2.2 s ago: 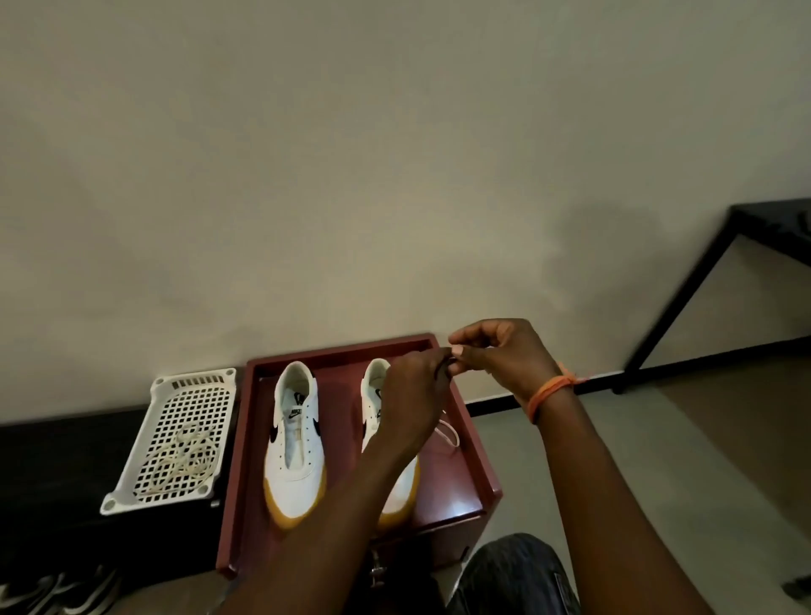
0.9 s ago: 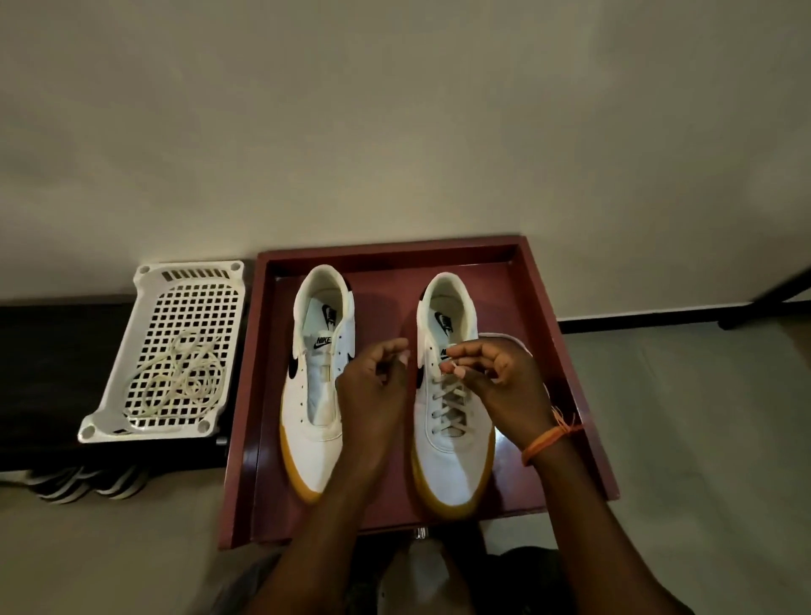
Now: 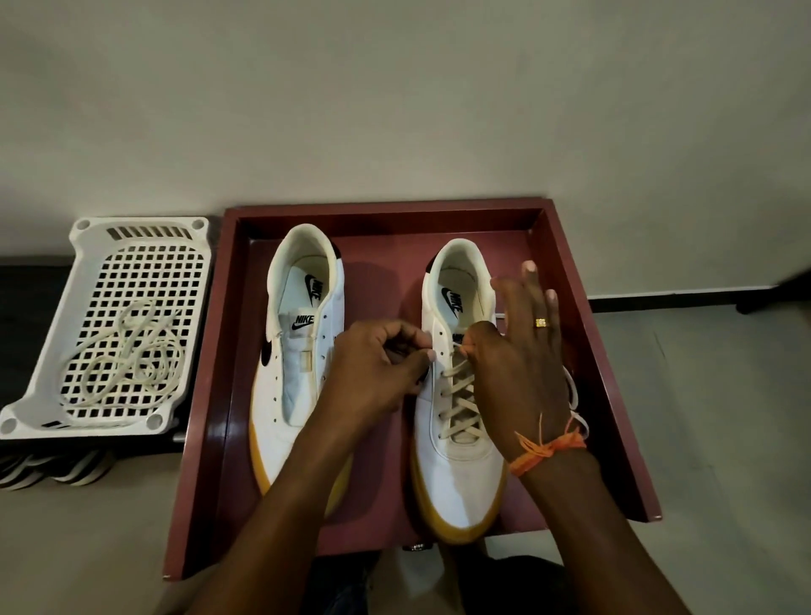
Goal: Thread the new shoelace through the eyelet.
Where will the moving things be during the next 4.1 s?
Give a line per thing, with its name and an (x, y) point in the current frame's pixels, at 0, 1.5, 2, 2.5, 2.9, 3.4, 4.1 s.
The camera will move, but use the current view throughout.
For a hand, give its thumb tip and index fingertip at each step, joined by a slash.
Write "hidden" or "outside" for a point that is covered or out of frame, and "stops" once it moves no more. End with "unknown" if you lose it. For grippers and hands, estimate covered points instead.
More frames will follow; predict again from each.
white shoelace: (459, 393) (452, 379) (449, 374) (455, 376) (452, 381) (451, 378) (445, 374)
left hand: (431, 350)/(431, 346) (453, 334)/(434, 357) (402, 291)/(396, 308) (392, 282)/(395, 297) (441, 327)/(429, 355) (458, 321)/(432, 358) (417, 316)/(415, 344)
right hand: (475, 346)/(478, 355) (473, 335)/(467, 330) (477, 337)/(471, 326) (478, 337)/(471, 324) (476, 338)/(471, 324) (475, 335)/(471, 323) (467, 338)/(479, 319)

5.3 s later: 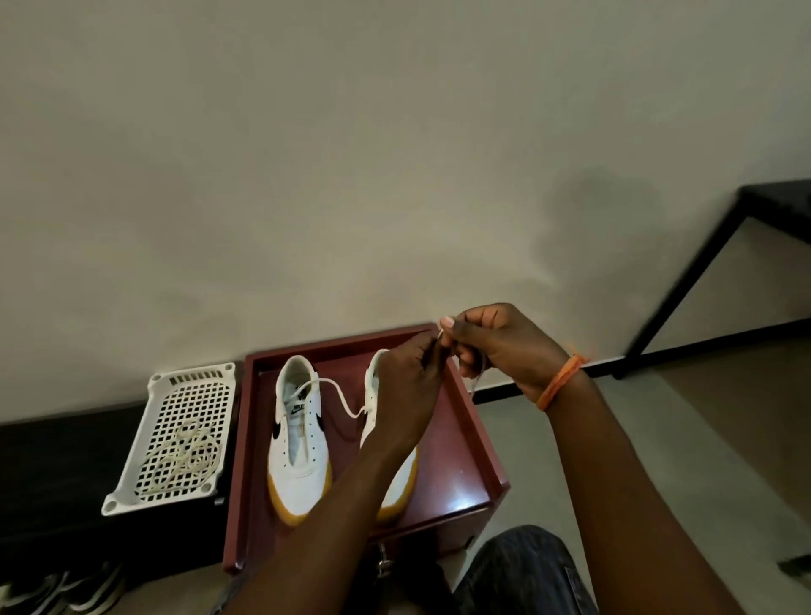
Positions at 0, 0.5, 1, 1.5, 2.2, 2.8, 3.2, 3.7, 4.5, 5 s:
white shoelace: (361, 410) (387, 446) (381, 415) (381, 429) (384, 426) (384, 416) (380, 413) (382, 416) stops
left hand: (443, 335)/(448, 354) (441, 317)/(457, 340) (367, 406)/(370, 396) (363, 396)/(366, 391) (370, 395)/(374, 393) (367, 383)/(370, 407) (326, 366)/(331, 382) (343, 377)/(349, 385) (374, 392)/(374, 397) (374, 390)/(372, 395)
right hand: (442, 317)/(442, 347) (452, 289)/(447, 286) (400, 381)/(397, 381) (392, 398)/(391, 399) (382, 401)/(378, 399) (410, 380)/(394, 371) (407, 381)/(391, 372) stops

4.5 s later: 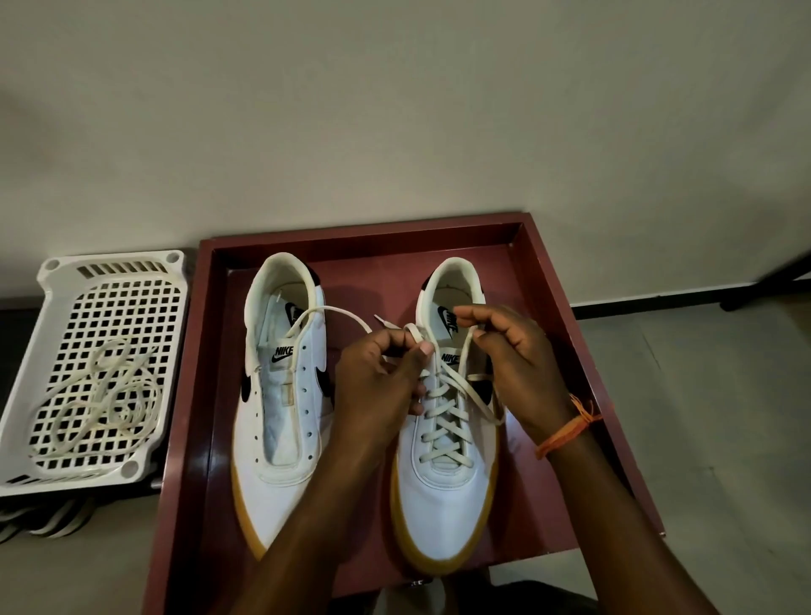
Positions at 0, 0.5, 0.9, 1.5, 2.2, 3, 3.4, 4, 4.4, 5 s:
white shoelace: (446, 396) (444, 396) (441, 391) (442, 389) (444, 393) (445, 399) (443, 395) (404, 385) outside (450, 392)
left hand: (426, 343)/(426, 351) (428, 341)/(422, 348) (347, 292)/(356, 315) (337, 293)/(346, 311) (423, 336)/(427, 350) (452, 347)/(425, 358) (447, 361)/(422, 372) (358, 364)/(399, 345) unknown
right hand: (482, 331)/(457, 308) (480, 332)/(455, 309) (481, 339)/(448, 326) (498, 321)/(464, 313) (478, 335)/(454, 325) (460, 350)/(458, 364) (468, 344)/(462, 355) (395, 395)/(400, 318) unknown

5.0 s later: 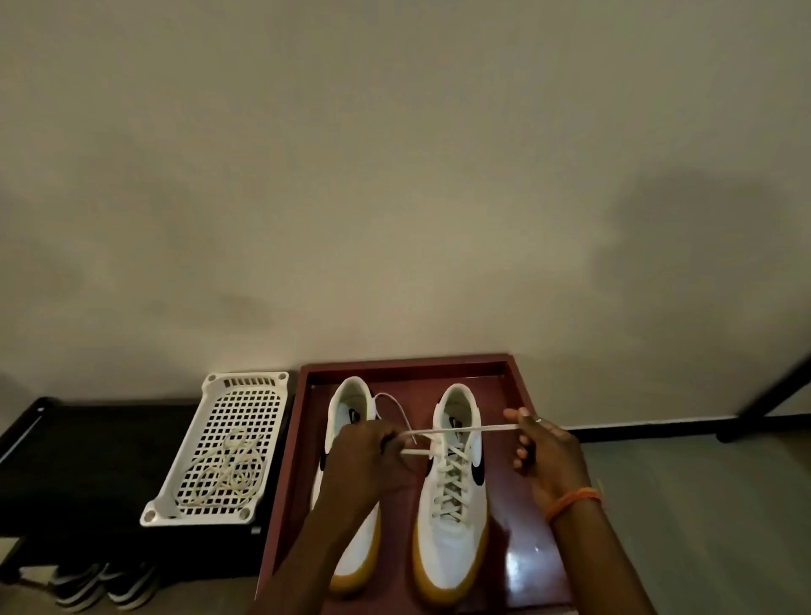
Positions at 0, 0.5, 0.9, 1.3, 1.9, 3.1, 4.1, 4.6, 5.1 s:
white shoelace: (449, 457) (448, 468) (449, 468) (450, 477) (457, 482) (455, 479) (451, 472) stops
left hand: (408, 435)/(408, 444) (424, 415)/(419, 412) (445, 424)/(459, 431) (455, 437)/(460, 436) (452, 436)/(453, 442) (470, 440)/(468, 440) (448, 429)/(455, 416) (415, 443)/(449, 427) (428, 439)/(452, 430)
right hand: (519, 414)/(503, 416) (458, 426)/(465, 408) (459, 430)/(465, 435) (458, 431)/(459, 437) (481, 426)/(476, 442) (519, 437)/(517, 439) (475, 451)/(480, 442) (505, 435)/(506, 440) (503, 428)/(504, 435)

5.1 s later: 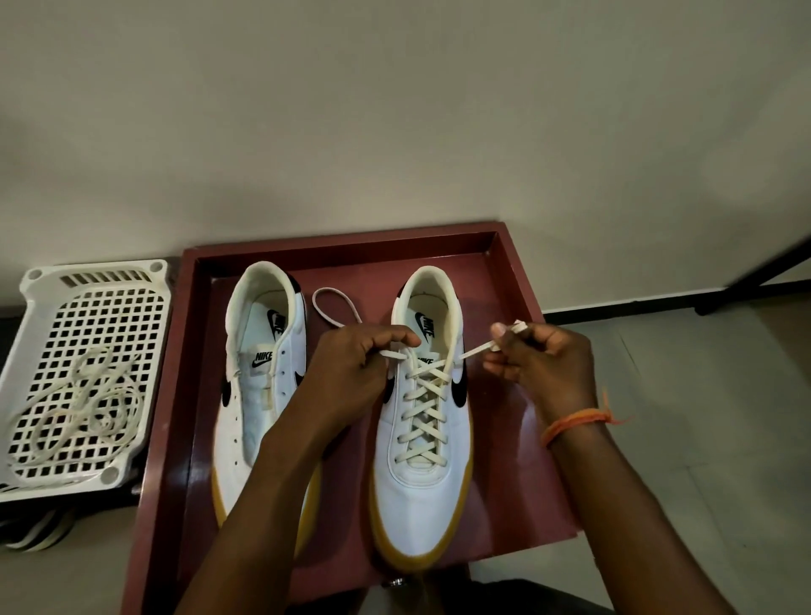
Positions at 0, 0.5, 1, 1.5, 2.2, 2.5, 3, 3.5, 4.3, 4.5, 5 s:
white Nike sneaker: (422, 417) (427, 417) (422, 415) (423, 418) (420, 419) (420, 419) (421, 422) (433, 409) (481, 375) (485, 374) (488, 366)
white shoelace: (422, 396) (425, 381) (423, 379) (422, 381) (418, 391) (420, 393) (424, 399) (439, 381) (489, 337) (488, 335) (491, 342)
left hand: (383, 352)/(420, 337) (429, 244)/(444, 243) (476, 285)/(486, 261) (413, 311)/(391, 337) (412, 295)/(419, 299) (392, 280)/(412, 275) (426, 354)/(408, 336) (448, 350)/(423, 335) (443, 369)/(457, 334) (433, 379)/(448, 346) (97, 390)/(121, 364)
right hand: (495, 328)/(497, 338) (433, 325)/(432, 299) (425, 354)/(412, 353) (426, 321)/(435, 345) (430, 329)/(426, 309) (443, 327)/(438, 320) (442, 337)/(451, 325) (450, 325)/(471, 332) (468, 374)/(521, 281) (473, 370)/(538, 279) (219, 422)/(283, 335)

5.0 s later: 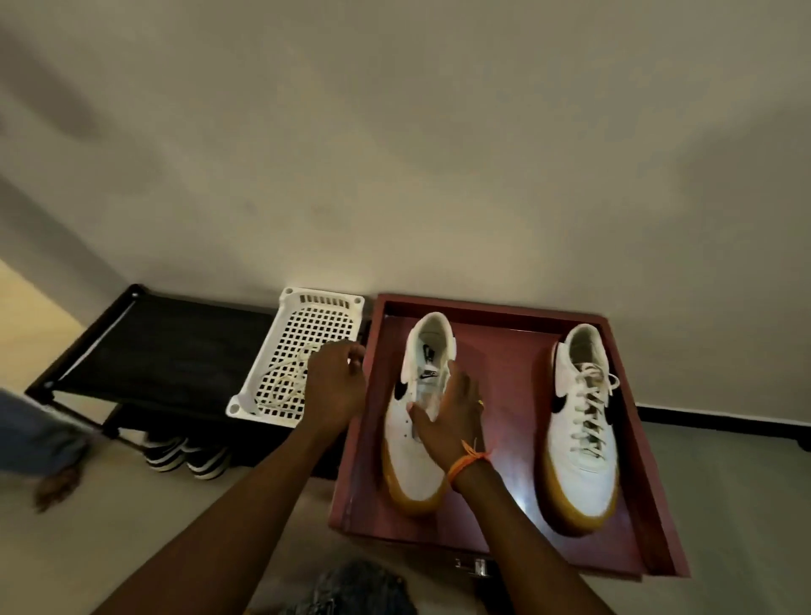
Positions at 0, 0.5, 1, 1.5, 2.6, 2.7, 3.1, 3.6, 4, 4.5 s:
white Nike sneaker: (419, 413) (433, 417) (447, 420) stops
white shoelace: (299, 374) (309, 372) (367, 336) (512, 372) (488, 443) (489, 435) (469, 491) (464, 514) (470, 512) (480, 502)
left hand: (350, 367)/(362, 356) (308, 402)/(304, 396) (371, 332)/(353, 358) (479, 335)/(482, 339) (513, 472)/(521, 483) (519, 467)/(522, 478) (419, 443)/(428, 439) (429, 449)/(435, 439) (425, 446)/(432, 440) (426, 450)/(429, 442)
right hand: (408, 405)/(451, 362) (401, 422)/(451, 367) (426, 404)/(468, 344) (537, 370)/(539, 393) (514, 398)/(506, 404) (514, 391)/(504, 390) (463, 422)/(456, 419) (451, 444)/(448, 443) (443, 439)/(442, 445) (440, 443)/(442, 453)

